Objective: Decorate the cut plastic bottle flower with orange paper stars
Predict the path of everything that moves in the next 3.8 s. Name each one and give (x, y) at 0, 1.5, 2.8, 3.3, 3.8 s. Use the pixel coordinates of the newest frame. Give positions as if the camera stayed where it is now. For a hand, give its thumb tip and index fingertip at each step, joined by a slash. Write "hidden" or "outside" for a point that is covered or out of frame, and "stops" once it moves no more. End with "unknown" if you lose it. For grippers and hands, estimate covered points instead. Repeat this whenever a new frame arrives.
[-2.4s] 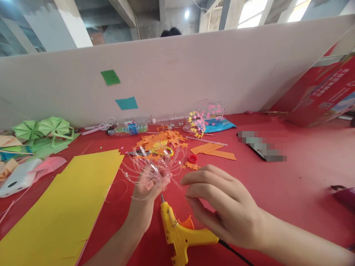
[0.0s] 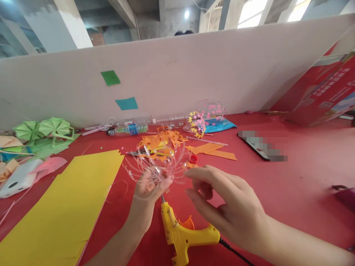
right hand: (193, 188)/(186, 181) (183, 197)/(179, 206) (200, 192)/(188, 190) (188, 193)/(178, 199) (182, 193)/(179, 206)

